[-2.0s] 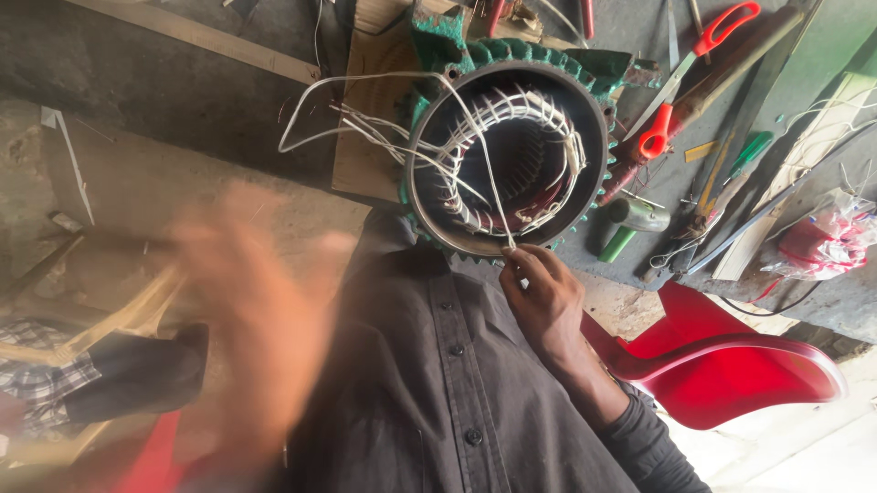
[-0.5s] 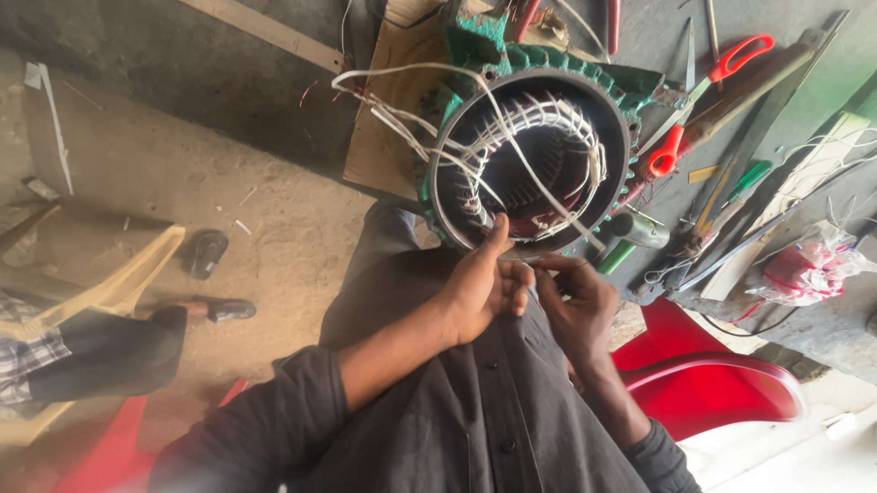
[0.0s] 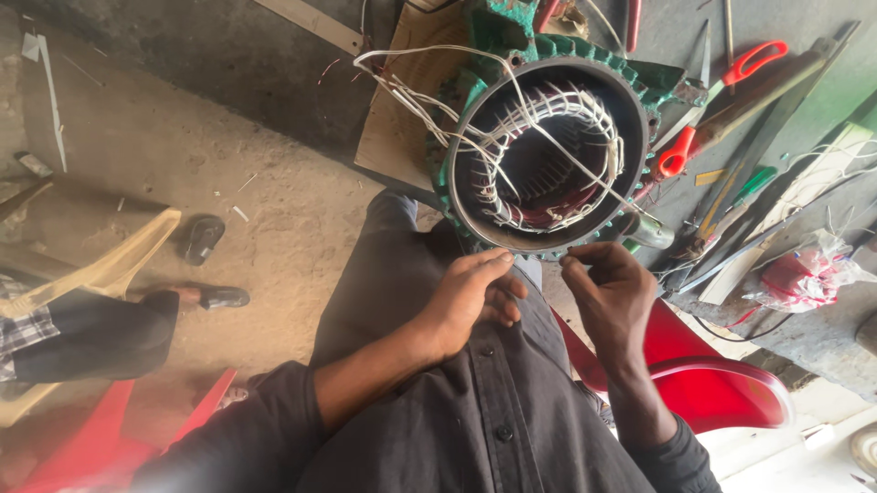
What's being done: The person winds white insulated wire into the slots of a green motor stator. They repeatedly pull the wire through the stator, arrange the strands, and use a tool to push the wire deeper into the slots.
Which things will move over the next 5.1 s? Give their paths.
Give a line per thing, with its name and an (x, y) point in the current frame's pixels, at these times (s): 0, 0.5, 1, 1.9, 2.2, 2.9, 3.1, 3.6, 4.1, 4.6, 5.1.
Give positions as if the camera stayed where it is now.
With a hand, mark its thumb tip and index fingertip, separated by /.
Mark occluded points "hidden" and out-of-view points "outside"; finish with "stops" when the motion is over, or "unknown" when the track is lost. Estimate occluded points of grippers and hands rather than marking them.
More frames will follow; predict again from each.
white lacing cord: (504, 64) (501, 64) (499, 65) (495, 70) (504, 63) (478, 57) (476, 56) (532, 137) (452, 135) (373, 78) (363, 129)
left hand: (503, 254)/(520, 266) (505, 247)/(520, 256) (503, 245)/(510, 255) (471, 179)/(524, 228) (479, 170)/(534, 222) (547, 188)/(552, 214) (579, 208)/(576, 214) (583, 238)/(579, 199) (412, 105)/(428, 102) outside (270, 20)/(303, 17)
right hand: (568, 261)/(573, 256) (554, 246)/(560, 240) (550, 253)/(553, 245) (540, 266)/(542, 243) (580, 190)/(564, 174) (524, 154)/(511, 153) (522, 151)/(517, 147) (551, 108)/(563, 83) (587, 31)/(561, 22) (523, 147)/(520, 136) (393, 101)/(378, 77)

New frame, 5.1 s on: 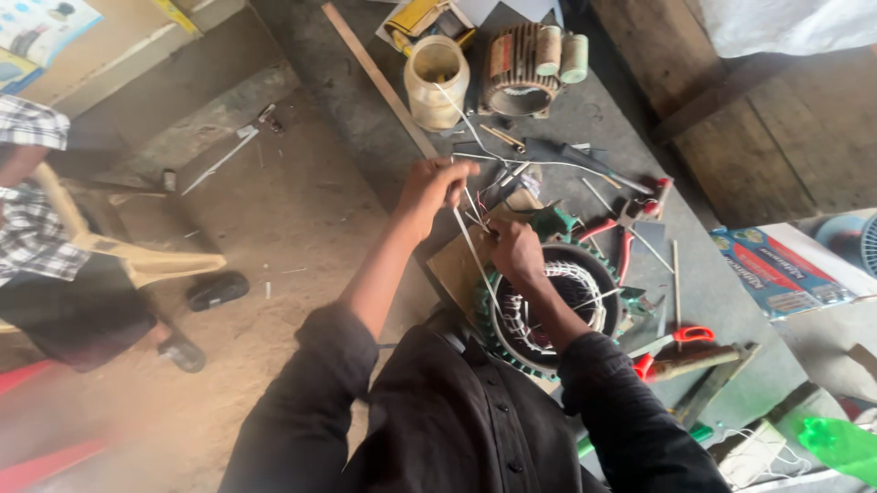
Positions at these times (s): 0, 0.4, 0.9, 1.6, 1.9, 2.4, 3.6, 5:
white lacing cord: (463, 230) (435, 222) (420, 232) (587, 330) (603, 294) (555, 299) (541, 328) (581, 401)
left hand: (468, 158)/(478, 165) (438, 140)/(442, 161) (406, 193)/(413, 216) (595, 389)/(610, 386) (541, 411)/(561, 425) (542, 361)/(539, 336) (523, 346)/(533, 332) unknown
right hand: (481, 231)/(481, 216) (480, 228)/(483, 215) (489, 222)/(489, 211) (558, 295)/(554, 292) (737, 197)/(733, 184) (589, 288)/(591, 278) (550, 324)/(545, 336) outside

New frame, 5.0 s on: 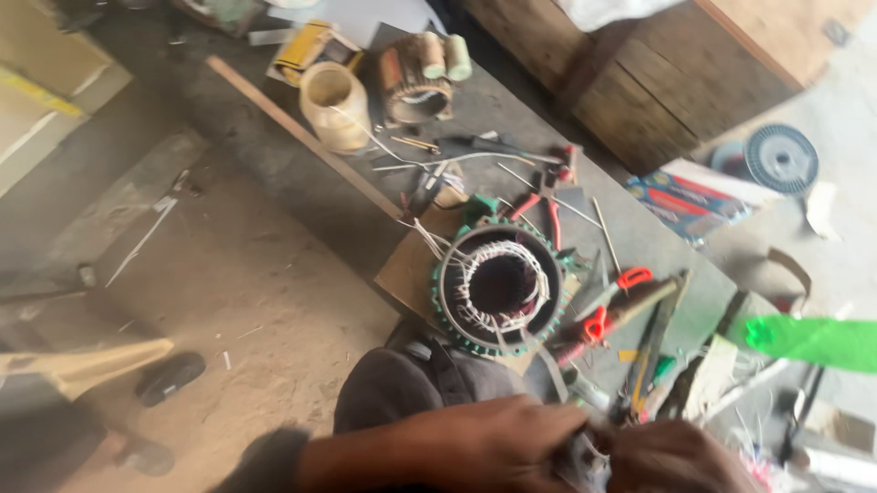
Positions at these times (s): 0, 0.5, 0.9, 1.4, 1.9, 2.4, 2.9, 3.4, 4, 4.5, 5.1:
white lacing cord: (537, 359) (346, 317) (433, 236) (468, 259) (521, 284) (522, 291) (520, 294) (524, 289) (530, 289) (536, 290) (531, 268)
right hand: outside/(631, 486) (670, 369)/(656, 349) (557, 360)/(549, 353) (513, 354)/(506, 351) (506, 370)/(500, 363) (516, 374)/(513, 370) (510, 378)/(506, 359) (516, 371)/(515, 357) (523, 380)/(529, 369) (523, 386)/(527, 367) (531, 362)/(530, 362)

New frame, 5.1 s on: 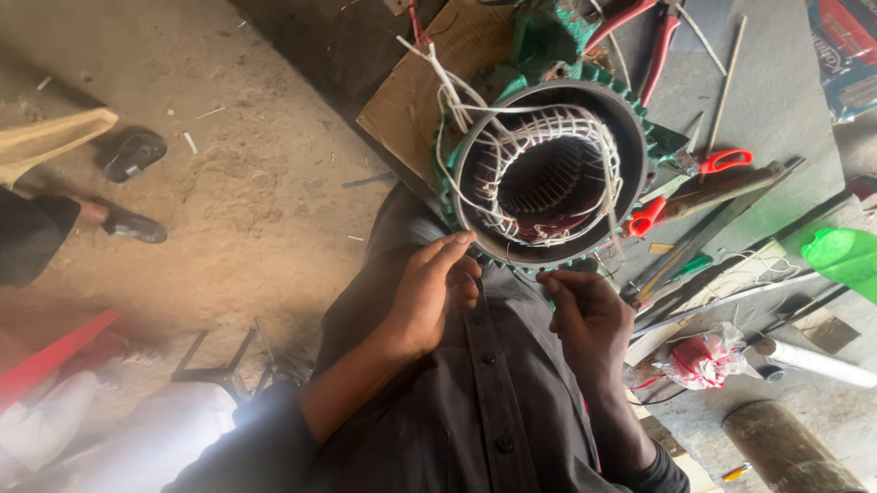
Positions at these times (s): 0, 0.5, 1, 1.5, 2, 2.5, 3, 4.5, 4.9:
white lacing cord: (598, 151) (594, 150) (591, 157) (589, 156) (580, 155) (565, 161) (523, 120) (664, 118) (642, 77)
left hand: (463, 238)/(477, 238) (466, 240)/(484, 240) (472, 240)/(487, 241) (480, 236)/(493, 240) (482, 202)/(500, 249) (535, 254)/(522, 254) (526, 239)/(517, 234) (536, 240)/(543, 231) (541, 229)/(532, 191)
right hand: (555, 286)/(552, 281) (550, 253)/(552, 252) (537, 259)/(537, 254) (534, 261)/(536, 254) (522, 279)/(527, 258) (533, 267)/(527, 252) (527, 193)/(529, 190) outside (539, 172)/(534, 164)

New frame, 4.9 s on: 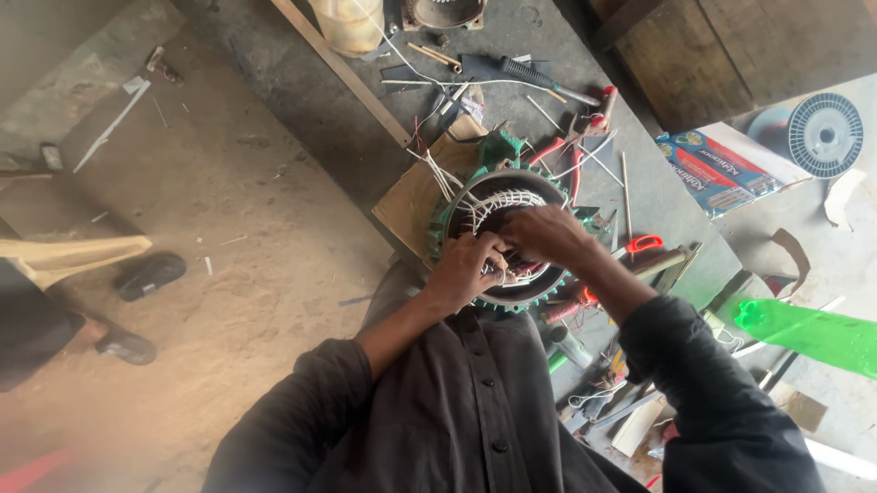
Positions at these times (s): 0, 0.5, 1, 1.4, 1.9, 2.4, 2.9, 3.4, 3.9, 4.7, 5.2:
white lacing cord: (562, 174) (527, 236) (569, 185) (547, 218) (612, 268) (557, 182) (527, 187) (538, 188) (541, 211) (540, 244) (528, 254)
left hand: (512, 280)/(501, 250) (495, 289)/(501, 256) (493, 284)/(502, 266) (493, 282)/(499, 269) (537, 241)/(533, 236) (487, 115)/(484, 124) (521, 110)/(530, 118) (537, 114)/(547, 118) (534, 124)/(546, 130) (539, 142)/(550, 148) (528, 137)/(539, 140)
right hand: (506, 243)/(502, 240) (530, 235)/(534, 237) (541, 227)/(525, 239) (520, 255)/(513, 271) (714, 339)/(708, 326) (802, 370)/(796, 360) (549, 326)/(542, 325) (534, 315)/(529, 324) (522, 301)/(517, 308) stops

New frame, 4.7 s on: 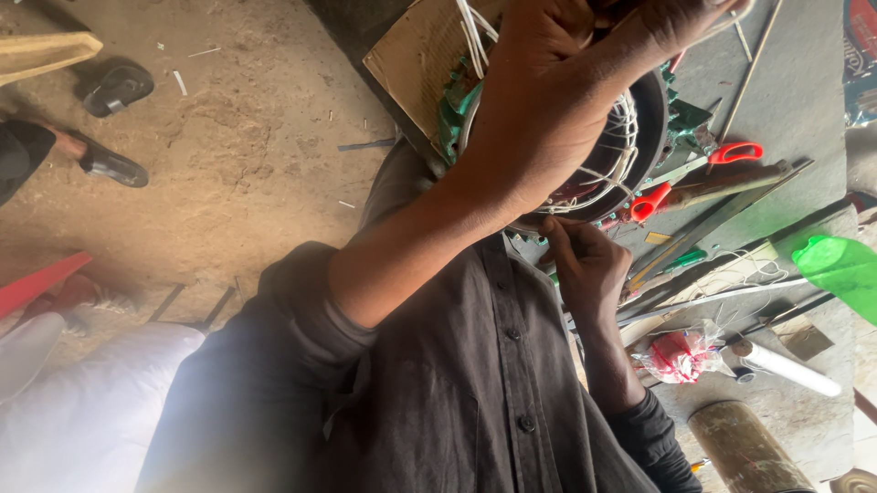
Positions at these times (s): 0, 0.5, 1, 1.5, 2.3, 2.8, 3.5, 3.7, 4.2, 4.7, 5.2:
white lacing cord: (603, 178) (582, 194) (519, 194) (456, 144) (477, 174) (492, 190) (482, 136) (500, 137) (515, 152) (635, 97) (567, 154)
thin copper wire needle: (537, 216) (532, 218) hidden hidden hidden hidden hidden hidden hidden outside hidden
left hand: (689, 24)/(702, 36) (674, 18)/(693, 22) (492, 156)/(497, 170) (437, 198)/(420, 172) (470, 169)/(522, 238) (465, 174)/(530, 225) (481, 139)/(535, 204) (564, 199)/(558, 219) (569, 226)/(569, 206) (552, 251)/(548, 247) (573, 167)/(591, 165)
right hand: (551, 224)/(551, 222) (545, 229)/(545, 222) (526, 244)/(531, 230) (532, 236)/(537, 228) (525, 246)/(536, 232) (516, 255)/(538, 241) (530, 155)/(528, 157) (544, 159)/(538, 154) (540, 151)/(540, 145) outside (546, 165)/(550, 151)

